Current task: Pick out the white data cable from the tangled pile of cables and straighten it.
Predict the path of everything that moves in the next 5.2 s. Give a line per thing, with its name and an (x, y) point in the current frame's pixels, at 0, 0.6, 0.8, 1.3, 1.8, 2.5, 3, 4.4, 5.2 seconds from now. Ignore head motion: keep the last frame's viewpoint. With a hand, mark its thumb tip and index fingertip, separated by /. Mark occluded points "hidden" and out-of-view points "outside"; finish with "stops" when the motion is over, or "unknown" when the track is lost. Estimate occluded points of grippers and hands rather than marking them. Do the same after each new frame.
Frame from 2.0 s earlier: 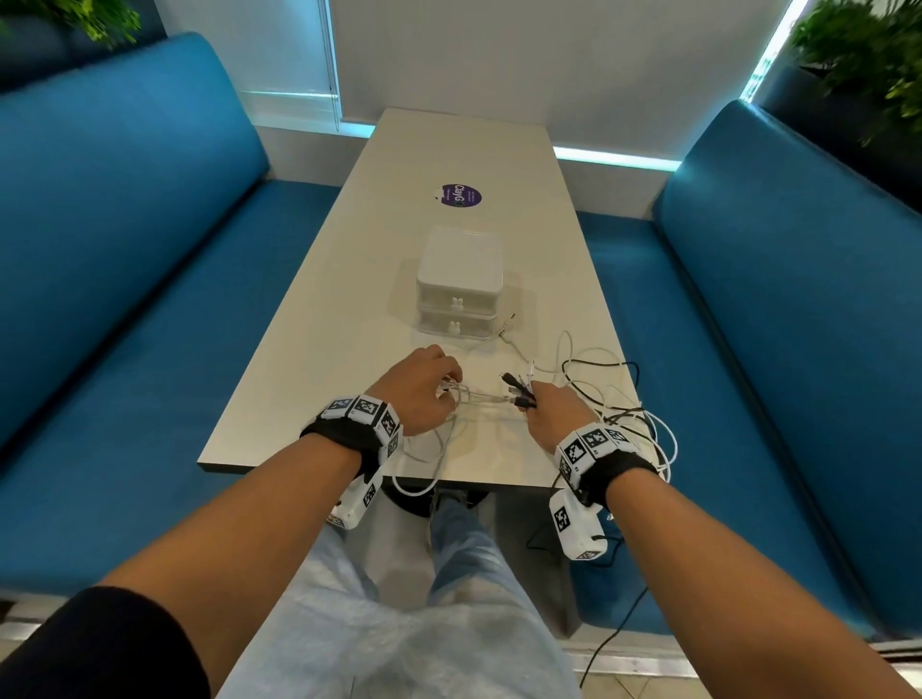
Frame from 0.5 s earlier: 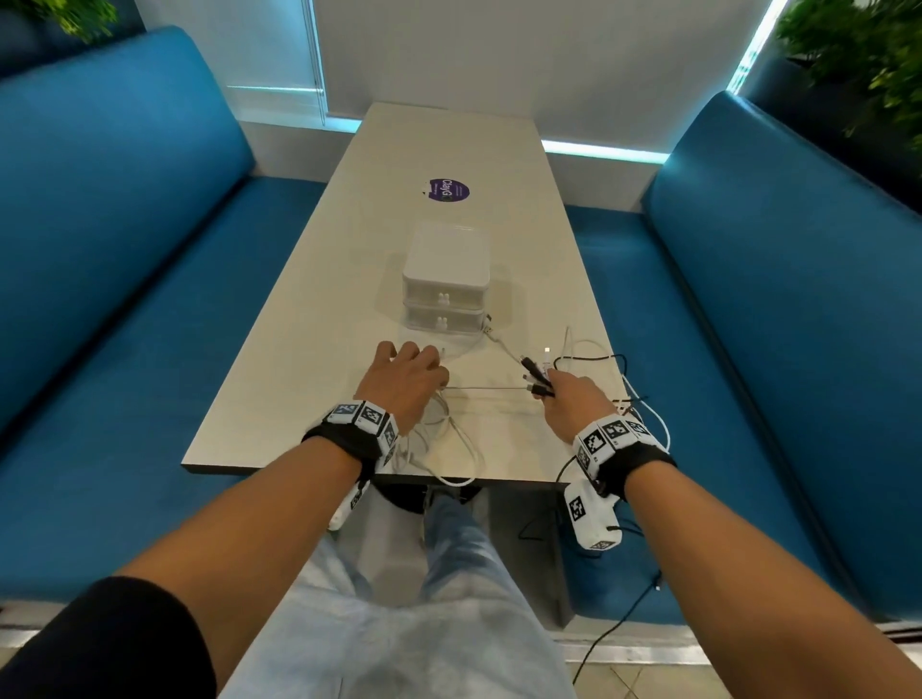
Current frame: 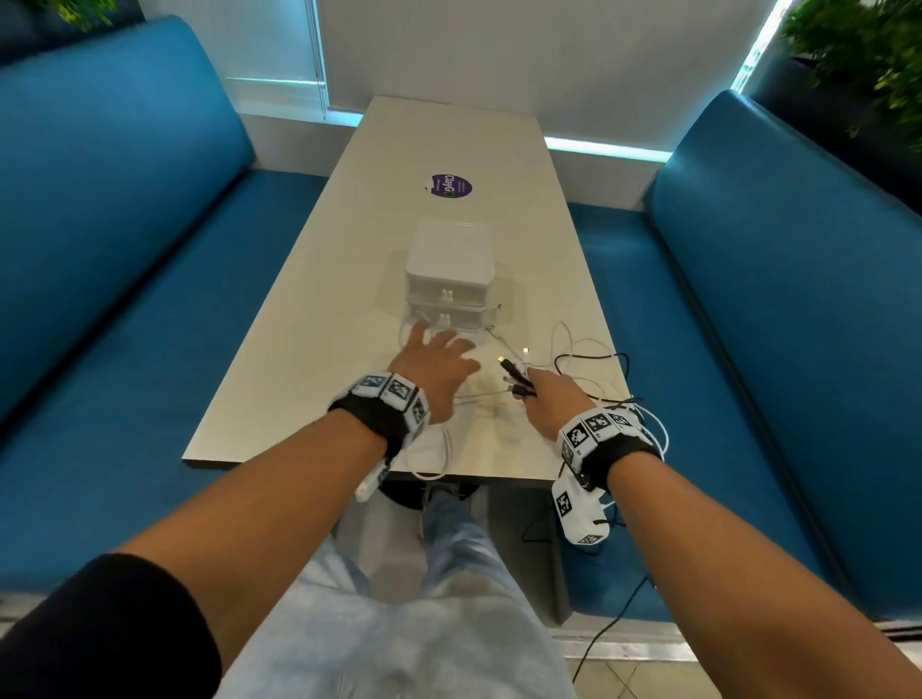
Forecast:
bunch of black and white cables: (598, 389) (612, 386) (599, 401) (600, 383) (589, 392) (585, 385) (573, 397) (593, 398) (609, 395)
white data cable: (444, 440) (443, 451) (446, 459) (416, 445) (424, 454) (439, 432) (443, 431) (434, 425) (373, 386)
left hand: (442, 391)/(479, 362) (446, 393)/(458, 400) (449, 394)/(464, 408) (414, 399)/(447, 388) (442, 395)/(449, 399) (420, 394)/(434, 395) (435, 384)/(438, 383) (427, 395)/(436, 383) (483, 373)/(479, 382)
right hand: (529, 393)/(525, 390) (549, 398)/(545, 398) (501, 410)/(495, 409) (532, 393)/(531, 392) (493, 401)/(490, 392) (501, 392)/(499, 385) (473, 401)/(470, 402) (516, 396)/(511, 390) (527, 402)/(528, 399)

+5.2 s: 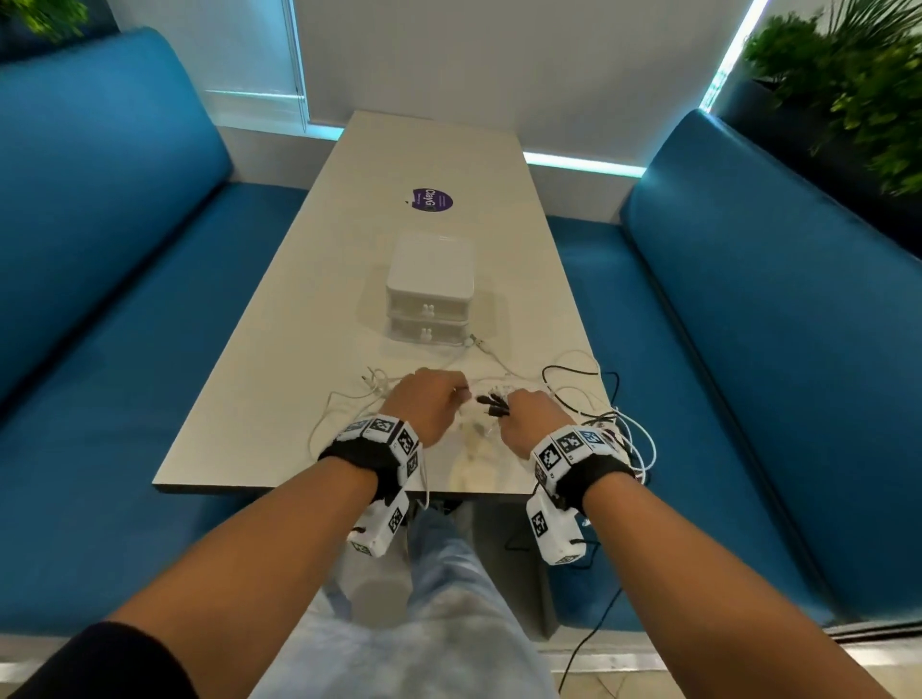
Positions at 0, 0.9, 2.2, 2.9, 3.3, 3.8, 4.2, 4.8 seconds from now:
bunch of black and white cables: (591, 408) (576, 404) (574, 424) (574, 420) (574, 415) (569, 408) (559, 411) (569, 406)
white data cable: (353, 404) (362, 411) (307, 417) (323, 417) (324, 418) (323, 411) (323, 411) (330, 401)
left hand: (466, 388)/(461, 398) (477, 440)/(486, 429) (391, 399)/(411, 390) (430, 398)/(430, 392) (417, 410)/(420, 415) (413, 409)/(416, 416) (400, 415)/(409, 424) (407, 407)/(406, 413)
right hand: (510, 417)/(511, 414) (479, 377)/(467, 387) (460, 399)/(459, 410) (463, 378)/(465, 383) (475, 398)/(473, 396) (440, 380)/(438, 393) (417, 393)/(419, 411) (461, 399)/(463, 393)

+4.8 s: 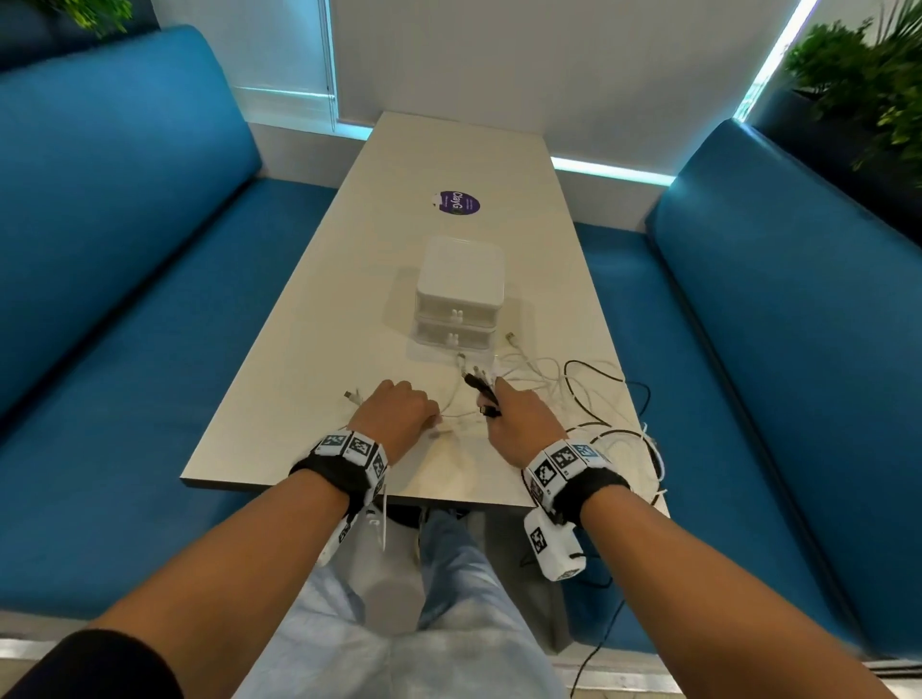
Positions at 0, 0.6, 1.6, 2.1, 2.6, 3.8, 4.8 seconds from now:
bunch of black and white cables: (599, 421) (591, 424) (603, 407) (606, 424) (624, 418) (620, 426) (601, 430)
white data cable: (357, 404) (336, 427) (334, 449) stops
left hand: (432, 412)/(431, 418) (431, 413)/(425, 415) (465, 407)/(464, 411) (466, 412)/(462, 420) (472, 418)/(469, 431) (466, 421)/(466, 442) (458, 417)/(443, 423)
right hand: (488, 407)/(490, 401) (482, 419)/(483, 414) (533, 408)/(530, 405) (492, 419)/(494, 417) (549, 407)/(546, 401) (523, 413)/(520, 407) (500, 448)/(504, 439)

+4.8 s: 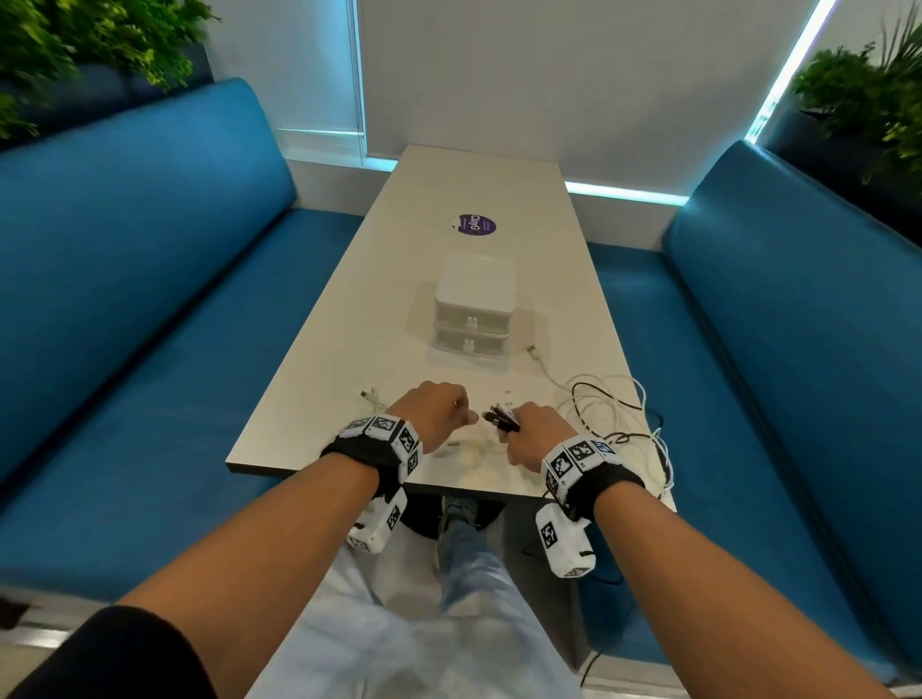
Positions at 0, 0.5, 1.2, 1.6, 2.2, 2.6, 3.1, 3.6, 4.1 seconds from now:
white data cable: (372, 401) (392, 436) (429, 401) (448, 369) (437, 385) (392, 378) (386, 395) (483, 397) (472, 417)
left hand: (471, 410)/(458, 416) (379, 415)/(389, 403) (444, 405)/(439, 397) (430, 397)/(446, 397) (430, 393)/(432, 395) (413, 407)/(434, 403) (442, 416)/(455, 402) (444, 405)/(459, 415) (466, 431)/(463, 443)
right hand: (511, 440)/(515, 433) (514, 440)/(520, 430) (498, 420)/(495, 435) (496, 420)/(492, 439) (495, 423)/(490, 439) (494, 421)/(486, 435) (492, 386)/(484, 402) (528, 401)/(534, 403) (469, 389)/(471, 407)

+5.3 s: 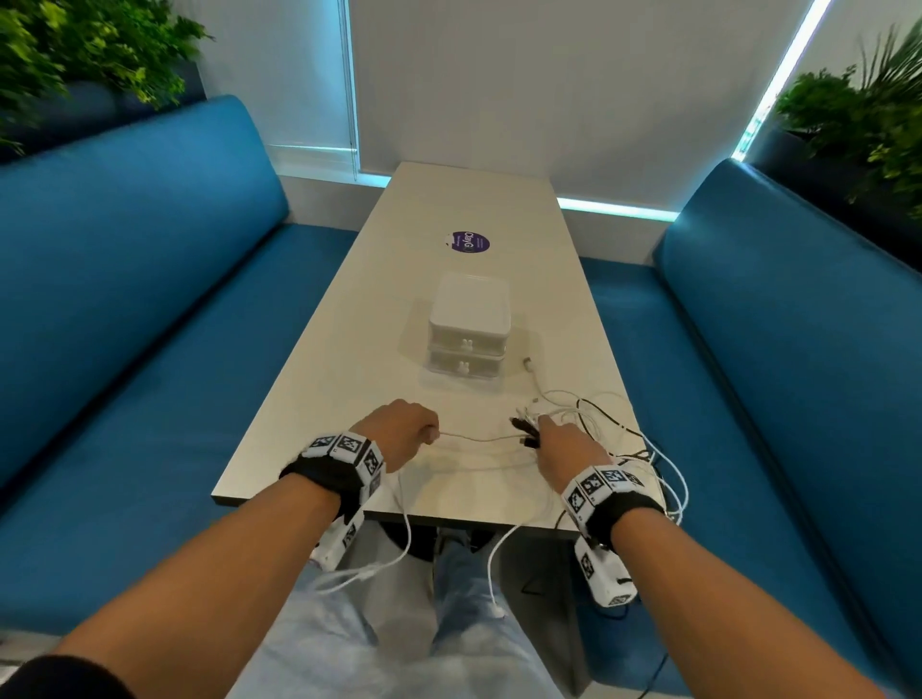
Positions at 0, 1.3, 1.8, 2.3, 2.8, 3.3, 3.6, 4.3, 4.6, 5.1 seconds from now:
bunch of black and white cables: (612, 444) (611, 449) (606, 450) (605, 461) (622, 449) (596, 464) (603, 461) (587, 462) (578, 459) (579, 457)
white data cable: (454, 435) (475, 444) (468, 435) (465, 440) (467, 434) (453, 435) (462, 452) hidden hidden hidden
left hand: (424, 426)/(427, 442) (448, 430)/(440, 448) (453, 431)/(442, 451) (458, 437)/(450, 452) (418, 429)/(416, 450) (440, 436)/(446, 453) (451, 449)/(445, 466) (478, 406)/(467, 412) (462, 408)/(441, 439) (446, 399)/(428, 432)
right hand: (547, 439)/(541, 427) (528, 437)/(518, 422) (519, 445)/(511, 436) (495, 462)/(488, 447) (546, 449)/(539, 439) (481, 454)/(475, 444) (510, 466)/(507, 457) (460, 445)/(454, 453) (445, 459)/(447, 469) (437, 444)/(445, 446)

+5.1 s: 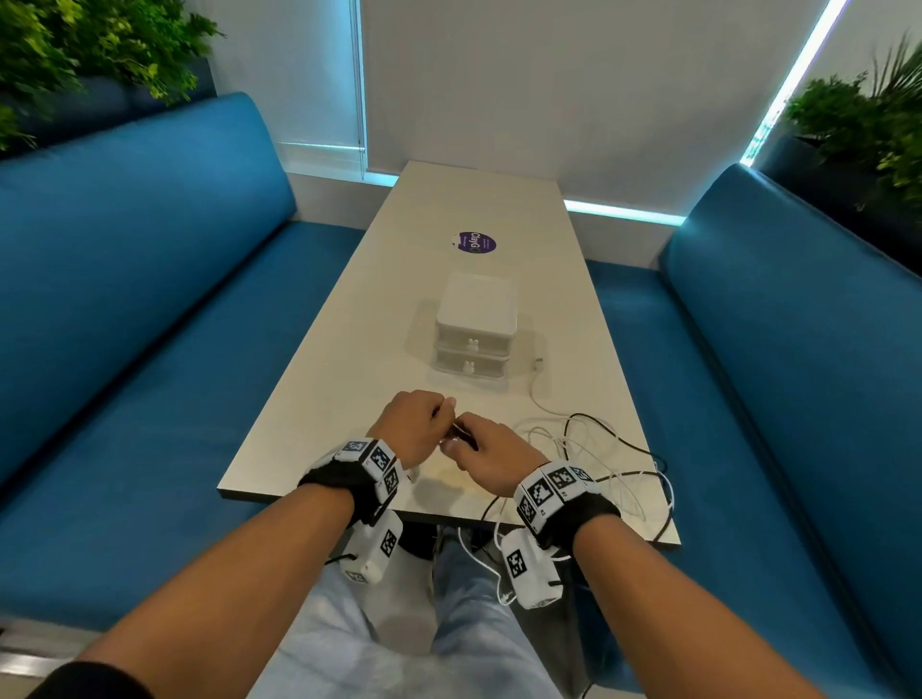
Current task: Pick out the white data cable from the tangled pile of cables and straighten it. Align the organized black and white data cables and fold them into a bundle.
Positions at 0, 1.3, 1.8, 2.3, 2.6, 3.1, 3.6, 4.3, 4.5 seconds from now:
bunch of black and white cables: (583, 458) (574, 449) (563, 443) (488, 409) (479, 401) (475, 434) (476, 431) (463, 416) (470, 418)
left hand: (452, 398)/(433, 431) (464, 398)/(445, 440) (457, 366)/(464, 392) (408, 324)/(414, 332) (350, 314)/(366, 313) (417, 402)/(403, 397) (350, 412)/(346, 416) (364, 400)/(355, 410) (370, 399)/(361, 409)
right hand: (443, 443)/(450, 445) (467, 409)/(475, 424) (451, 430)/(449, 389) (516, 451)/(521, 432) (529, 445)/(539, 432) (518, 443)/(546, 424) (552, 450)/(564, 441) (504, 436)/(522, 398) (459, 498)/(486, 444)

